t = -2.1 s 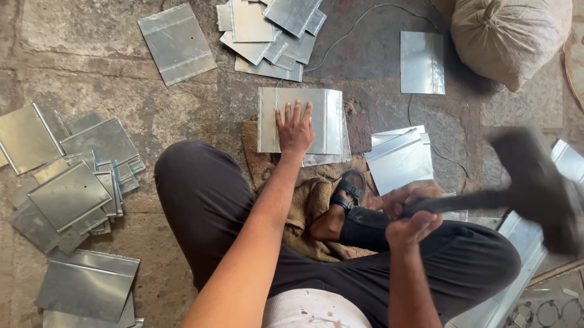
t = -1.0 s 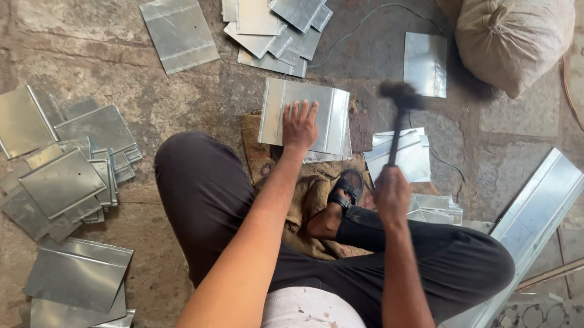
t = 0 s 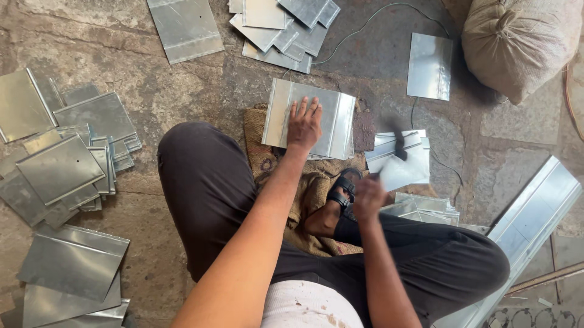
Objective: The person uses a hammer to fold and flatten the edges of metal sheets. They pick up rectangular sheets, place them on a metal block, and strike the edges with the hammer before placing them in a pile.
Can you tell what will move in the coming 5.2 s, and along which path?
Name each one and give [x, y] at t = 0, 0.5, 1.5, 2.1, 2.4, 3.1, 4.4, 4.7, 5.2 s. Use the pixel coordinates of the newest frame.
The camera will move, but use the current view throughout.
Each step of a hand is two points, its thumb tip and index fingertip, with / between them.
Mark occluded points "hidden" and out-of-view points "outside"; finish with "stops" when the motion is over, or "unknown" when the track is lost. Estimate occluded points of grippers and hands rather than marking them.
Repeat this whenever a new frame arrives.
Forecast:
hammer: [388, 162] [526, 199] [336, 123] [328, 77] [405, 54] [376, 148] [341, 193] [342, 209] [326, 209]
ridged rectangular metal sheet: [308, 118] [313, 126] [287, 119] [272, 86] [277, 76] [284, 122] [302, 151] [288, 165] [273, 160]
left hand: [316, 111]/[321, 100] [320, 124]/[324, 113] [297, 117]/[300, 107] [284, 85]/[285, 78] [288, 73]/[290, 68] [294, 119]/[295, 113] [311, 154]/[312, 137] [293, 166]/[297, 149] [278, 163]/[282, 143]
right hand: [375, 171]/[367, 181] [441, 202]/[424, 184] [332, 145]/[327, 157] [336, 102]/[321, 113] [373, 81]/[356, 76] [360, 153]/[348, 156] [348, 210]/[343, 216] [337, 234]/[327, 240] [320, 240]/[311, 248]

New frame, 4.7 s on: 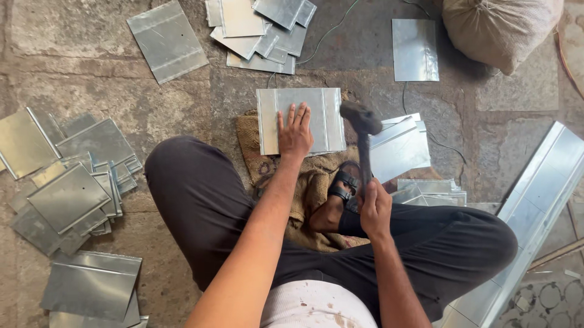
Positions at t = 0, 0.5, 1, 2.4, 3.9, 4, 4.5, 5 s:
hammer: [364, 153] [344, 158] [367, 110] [348, 16] [365, 21] [366, 19] [362, 7] [369, 19]
ridged rectangular metal sheet: [300, 121] [286, 117] [297, 87] [297, 58] [302, 45] [302, 41] [289, 27] outside
left hand: [306, 122]/[308, 102] [291, 119]/[292, 97] [304, 87]/[303, 64] [308, 32]/[304, 10] [313, 18]/outside [296, 11]/outside [238, 3]/[249, 11] [239, 1]/outside
right hand: [363, 179]/[352, 190] [344, 191]/[336, 203] [359, 137]/[354, 149] [358, 56]/[364, 55] [358, 53]/[359, 54] [356, 49]/[355, 55] [360, 28]/[355, 39] [379, 47]/[382, 57]

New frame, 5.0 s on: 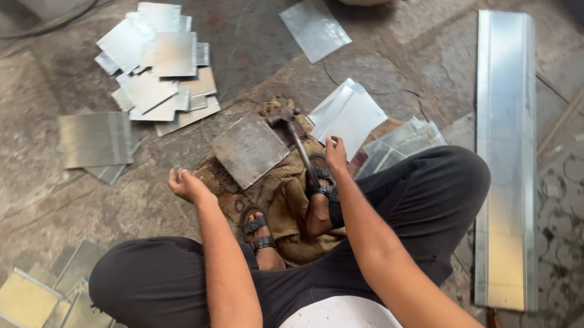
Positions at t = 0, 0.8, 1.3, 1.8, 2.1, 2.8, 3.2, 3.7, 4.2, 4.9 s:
hammer: [299, 148] [299, 148] [299, 148] [299, 148] [299, 148] [299, 148] [299, 148] [319, 169] [348, 141] [337, 162]
ridged rectangular metal sheet: [392, 157] [401, 167] [383, 161] [345, 73] [256, 141] [240, 157] [243, 172] [247, 180] [247, 176] [252, 170]
left hand: [179, 168]/[167, 164] [269, 143]/[259, 136] [277, 141]/[265, 133] [236, 131]/[232, 123] [234, 145]/[225, 136] [275, 167]/[256, 155] [270, 150]/[256, 140] [281, 147]/[265, 128] [278, 145]/[266, 128] [280, 140]/[270, 122]
right hand: [325, 128]/[332, 127] [366, 165]/[386, 139] [375, 132]/[378, 128] [379, 70]/[380, 70] [295, 130]/[297, 123] [275, 144]/[280, 143] [297, 130]/[308, 126] [321, 140]/[317, 152] [342, 147]/[343, 144] [343, 158]/[342, 155]

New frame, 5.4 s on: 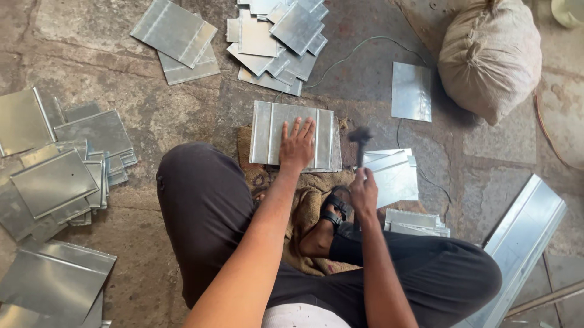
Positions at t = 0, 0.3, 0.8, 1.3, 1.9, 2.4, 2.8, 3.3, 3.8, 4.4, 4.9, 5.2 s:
hammer: [360, 159] [354, 162] [366, 168] [359, 168] [355, 185] [395, 186] [366, 170] [363, 192] [353, 204] [345, 210] [347, 209] outside
ridged rectangular metal sheet: [292, 135] [293, 138] [294, 143] [294, 151] [291, 157] [291, 164] [292, 165] [293, 165] [294, 150] [296, 152] stops
left hand: [314, 134]/[316, 114] [315, 137]/[317, 118] [315, 143]/[317, 123] [315, 148]/[318, 128] [312, 157]/[315, 137] [314, 161]/[316, 142] [315, 162]/[318, 144] [310, 167]/[309, 147] [309, 148]/[307, 130] [310, 151]/[309, 131] [301, 149]/[304, 129] [305, 152]/[307, 135]
right hand: [355, 172]/[350, 176] [345, 166]/[347, 168] [357, 165]/[352, 172] [350, 165]/[345, 174] [344, 172]/[345, 180] [371, 177]/[357, 180] [353, 169]/[346, 177] [350, 176]/[341, 189] [348, 198]/[340, 209] [336, 219]/[333, 228] [349, 220]/[344, 231] [434, 280]/[415, 251]

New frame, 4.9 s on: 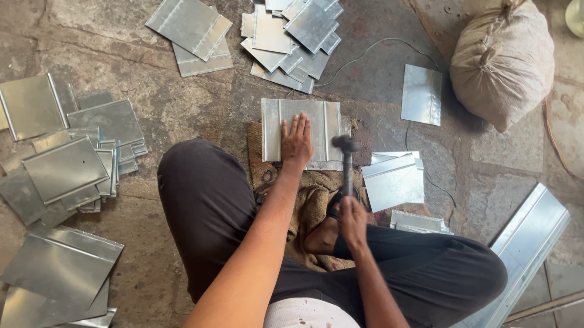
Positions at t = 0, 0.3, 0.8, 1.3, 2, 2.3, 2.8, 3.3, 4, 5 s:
hammer: [348, 173] [514, 270] [421, 172] [353, 178] [346, 169] [522, 206] [396, 155] [353, 181] [359, 177] [409, 151]
ridged rectangular metal sheet: [301, 130] [303, 133] [305, 134] [307, 134] [306, 135] [305, 139] [305, 137] [305, 137] [305, 138] [304, 142]
left hand: [304, 129]/[308, 109] [308, 133]/[310, 116] [311, 137]/[314, 118] [312, 131]/[316, 114] [312, 136]/[314, 117] [310, 139]/[315, 122] [312, 140]/[315, 121] [308, 133]/[313, 120] [302, 137]/[309, 118] [304, 142]/[309, 124]
right hand: [349, 199]/[343, 210] [429, 249]/[412, 224] [404, 205]/[386, 213] [360, 199]/[354, 211] [358, 190]/[352, 203] [437, 218]/[417, 204] [389, 187]/[378, 195] [356, 199]/[354, 210] [361, 190]/[360, 193] [384, 188]/[368, 193]

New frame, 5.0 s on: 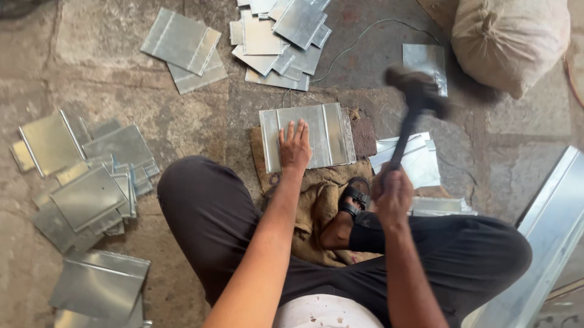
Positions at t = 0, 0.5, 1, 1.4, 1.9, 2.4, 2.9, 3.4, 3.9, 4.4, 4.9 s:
hammer: [406, 132] [335, 153] [371, 166] [417, 129] [347, 141] [349, 158] [507, 178] [398, 112] [345, 142] [407, 147] [480, 126]
right hand: [385, 173]/[370, 180] [349, 172]/[346, 184] [366, 175]/[358, 183] [391, 168]/[373, 172] [356, 160]/[350, 173] [357, 165]/[350, 176] [423, 190]/[408, 172] [387, 152]/[373, 163] [354, 157]/[350, 169] [385, 162]/[369, 160] [413, 165]/[395, 153]

